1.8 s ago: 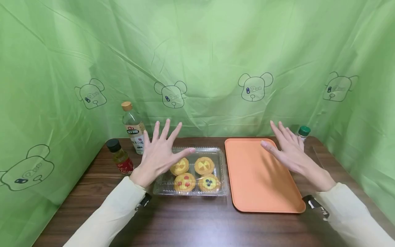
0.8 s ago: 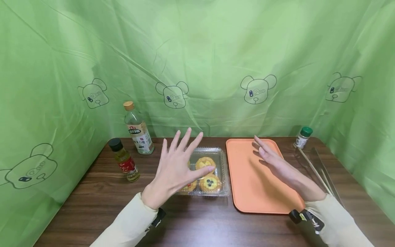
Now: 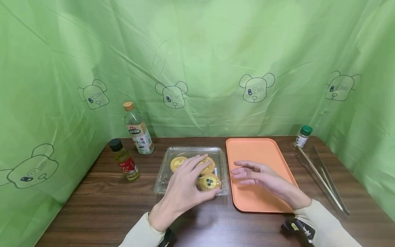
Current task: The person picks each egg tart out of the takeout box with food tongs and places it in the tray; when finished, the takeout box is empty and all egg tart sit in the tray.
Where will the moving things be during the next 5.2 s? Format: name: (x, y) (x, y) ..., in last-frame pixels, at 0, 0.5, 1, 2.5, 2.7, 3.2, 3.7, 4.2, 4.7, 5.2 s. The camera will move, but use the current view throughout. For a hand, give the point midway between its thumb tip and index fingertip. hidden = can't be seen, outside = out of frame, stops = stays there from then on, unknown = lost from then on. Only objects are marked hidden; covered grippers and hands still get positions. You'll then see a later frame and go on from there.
left hand: (214, 178) (215, 190) (218, 198) (216, 195) (215, 195) (215, 195) (216, 195) (217, 194) (217, 193) (216, 186)
right hand: (239, 169) (231, 183) (228, 192) (230, 197) (230, 197) (229, 195) stops

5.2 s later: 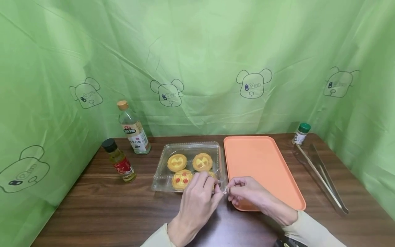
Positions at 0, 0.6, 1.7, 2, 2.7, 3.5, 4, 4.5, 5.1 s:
left hand: (214, 186) (217, 186) (167, 174) (166, 178) (163, 185) (158, 186) (156, 190) (156, 176) (151, 141)
right hand: (227, 194) (222, 181) (224, 180) (225, 180) (226, 179) (226, 179) (226, 179) (226, 175) (229, 174)

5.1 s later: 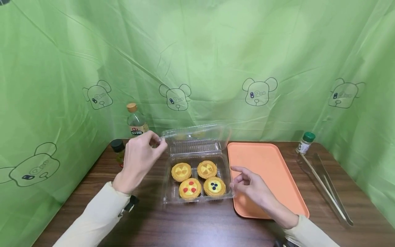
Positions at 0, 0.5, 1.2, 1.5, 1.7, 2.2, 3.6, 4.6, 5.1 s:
clear plastic takeout box: (197, 167) (198, 169) (198, 172) (198, 175) (198, 177) stops
left hand: (158, 142) (163, 123) (171, 123) (173, 129) (173, 135) (174, 141) (165, 174) stops
right hand: (232, 179) (234, 187) (232, 194) (232, 196) (232, 197) (232, 197) (232, 197) (237, 191) (290, 158)

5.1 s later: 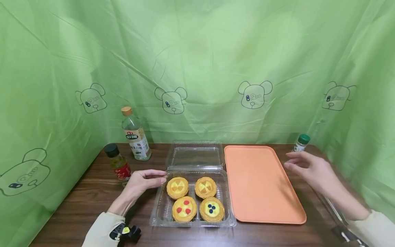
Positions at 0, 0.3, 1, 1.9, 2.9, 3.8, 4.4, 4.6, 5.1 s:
metal food tongs: (326, 200) (326, 200) (319, 188) (317, 174) (274, 167) (229, 179) (214, 184) (212, 185) (211, 187)
right hand: (287, 160) (311, 160) (322, 183) (325, 175) (276, 166) (229, 180) (213, 184) (211, 186) (212, 190)

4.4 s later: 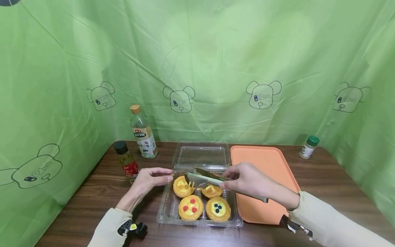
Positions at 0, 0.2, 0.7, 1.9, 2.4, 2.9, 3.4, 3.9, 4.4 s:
metal food tongs: (223, 183) (221, 185) (221, 186) (219, 188) (222, 188) (227, 184) (241, 169) (258, 157) (269, 154)
egg tart with yellow fruit: (183, 187) (183, 187) (183, 187) (184, 186) (185, 186) (187, 180) (199, 159) (219, 144) (233, 141)
right hand: (220, 184) (217, 186) (219, 190) (215, 191) (218, 190) (222, 184) (237, 168) (255, 155) (266, 153)

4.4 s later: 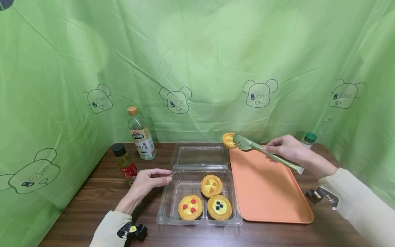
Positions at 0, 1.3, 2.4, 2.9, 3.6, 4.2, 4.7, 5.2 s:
metal food tongs: (267, 152) (272, 161) (275, 163) (258, 177) (233, 194) (226, 198) stops
egg tart with yellow fruit: (231, 141) (239, 150) stops
right hand: (263, 151) (270, 162) (273, 163) (255, 176) (228, 195) (222, 200) (220, 202) (219, 202)

